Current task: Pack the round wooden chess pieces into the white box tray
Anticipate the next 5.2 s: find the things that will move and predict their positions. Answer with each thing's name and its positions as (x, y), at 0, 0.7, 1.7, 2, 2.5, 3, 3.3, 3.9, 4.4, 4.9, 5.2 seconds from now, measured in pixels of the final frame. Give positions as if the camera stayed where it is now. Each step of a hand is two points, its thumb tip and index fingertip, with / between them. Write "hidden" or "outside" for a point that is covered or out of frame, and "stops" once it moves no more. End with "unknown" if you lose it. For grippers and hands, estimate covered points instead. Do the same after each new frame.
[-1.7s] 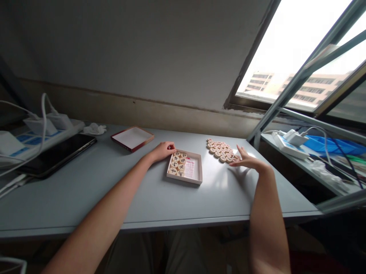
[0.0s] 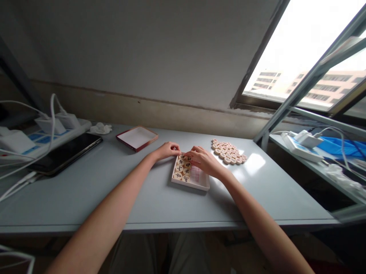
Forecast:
round wooden chess piece: (187, 158) (211, 150) hidden hidden hidden hidden hidden hidden hidden hidden hidden
round wooden chess piece: (187, 165) (187, 165) (211, 154) hidden hidden hidden hidden hidden hidden hidden hidden
round wooden chess piece: (186, 171) (186, 171) (186, 171) (186, 171) (184, 172) (210, 156) (210, 158) hidden hidden hidden hidden
round wooden chess piece: (185, 179) (185, 179) (185, 179) (185, 179) (185, 179) (185, 179) (185, 179) (181, 178) (206, 157) (217, 160) hidden
right hand: (191, 160)/(183, 157) (210, 149)/(211, 148) (210, 155)/(211, 151) (207, 153)/(208, 151) (187, 175)/(185, 168) (211, 156)/(210, 147) (212, 155)/(210, 156) (186, 183)/(180, 178) (203, 161)/(201, 158) (217, 160)/(215, 158) (209, 155)/(206, 153)

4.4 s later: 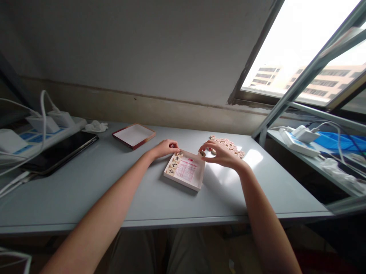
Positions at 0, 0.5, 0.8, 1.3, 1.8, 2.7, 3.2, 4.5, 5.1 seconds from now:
round wooden chess piece: (203, 154) (215, 156) hidden hidden hidden hidden hidden hidden hidden
round wooden chess piece: (174, 164) (174, 164) (174, 164) (174, 164) (174, 164) (174, 164) (174, 164) (178, 165) (205, 147)
right hand: (201, 158)/(199, 154) (215, 157)/(213, 155) (207, 152)/(204, 149) (179, 158)/(176, 151) (181, 160)/(176, 154) (195, 146)/(194, 142) (182, 161)/(174, 155) (178, 168)/(173, 166) (205, 150)/(202, 152)

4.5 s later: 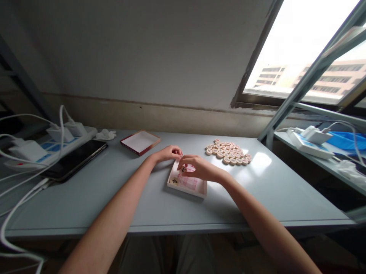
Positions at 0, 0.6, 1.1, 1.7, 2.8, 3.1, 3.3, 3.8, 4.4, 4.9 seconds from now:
round wooden chess piece: (183, 170) (209, 152) (215, 152) (217, 153) hidden hidden hidden hidden hidden hidden
round wooden chess piece: (174, 181) (174, 181) (174, 181) (174, 181) (174, 181) (174, 181) (174, 181) (180, 180) (217, 158) hidden
right hand: (183, 173)/(178, 171) (210, 154)/(207, 157) (216, 153)/(214, 154) (215, 153)/(218, 153) (207, 152)/(210, 152) (208, 151)/(210, 150) (204, 151)/(202, 148) (188, 179)/(180, 175) (217, 160)/(217, 156) (204, 158)/(203, 157)

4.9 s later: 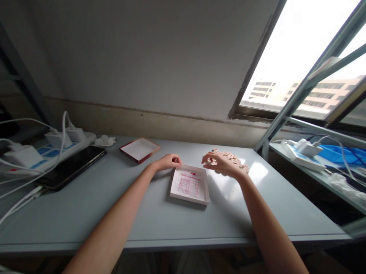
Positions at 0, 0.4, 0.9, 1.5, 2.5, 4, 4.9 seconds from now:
white box tray: (190, 185) (190, 179) (187, 175) stops
folded red-printed chessboard sheet: (189, 185) (189, 178) (225, 186) (241, 218) (222, 178) (187, 173) (188, 181)
left hand: (179, 166)/(180, 166) (179, 163)/(179, 163) (177, 159)/(177, 160) (174, 148)/(175, 152) (175, 150)/(176, 156) (181, 162)/(184, 161) (180, 164)/(183, 159)
right hand: (204, 168)/(202, 167) (191, 176)/(188, 172) (221, 181)/(215, 174) (245, 215)/(244, 206) (230, 174)/(231, 177) (191, 168)/(189, 167) (199, 159)/(195, 158)

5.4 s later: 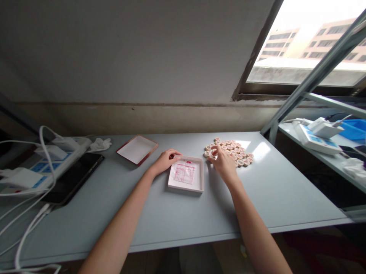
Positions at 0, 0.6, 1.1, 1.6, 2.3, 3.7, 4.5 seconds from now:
white box tray: (186, 175) (189, 185) (190, 184) (190, 185) (190, 185) (189, 160) (189, 161)
round wooden chess piece: (213, 158) (182, 166) (183, 166) (183, 167) (178, 151) stops
round wooden chess piece: hidden (206, 154) (206, 155) (196, 164) (188, 168) (184, 151) (184, 151)
left hand: (179, 158)/(182, 157) (181, 160)/(182, 163) (188, 176)/(191, 163) (188, 177)/(192, 164) (185, 168)/(187, 161) (175, 147)/(176, 148) (176, 147)/(177, 148)
right hand: (210, 155)/(210, 151) (184, 168)/(180, 165) (206, 156)/(203, 152) (195, 166)/(196, 162) (191, 168)/(192, 165) (190, 151)/(188, 149) (202, 145)/(202, 147)

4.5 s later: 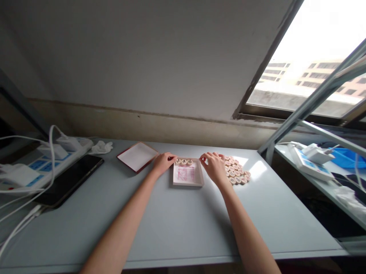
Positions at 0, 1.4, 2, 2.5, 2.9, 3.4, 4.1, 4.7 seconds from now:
round wooden chess piece: hidden hidden hidden (219, 165) (221, 166) (204, 165) (205, 165) (180, 167)
left hand: (176, 157)/(177, 158) (177, 158)/(178, 159) (181, 165)/(179, 159) (180, 162)/(179, 160) stops
right hand: (202, 159)/(202, 161) (198, 164)/(196, 164) (217, 165)/(218, 163) (217, 165)/(215, 164) (218, 169)/(220, 170) (204, 165)/(202, 162) (204, 164)/(205, 162) (183, 172)/(182, 173)

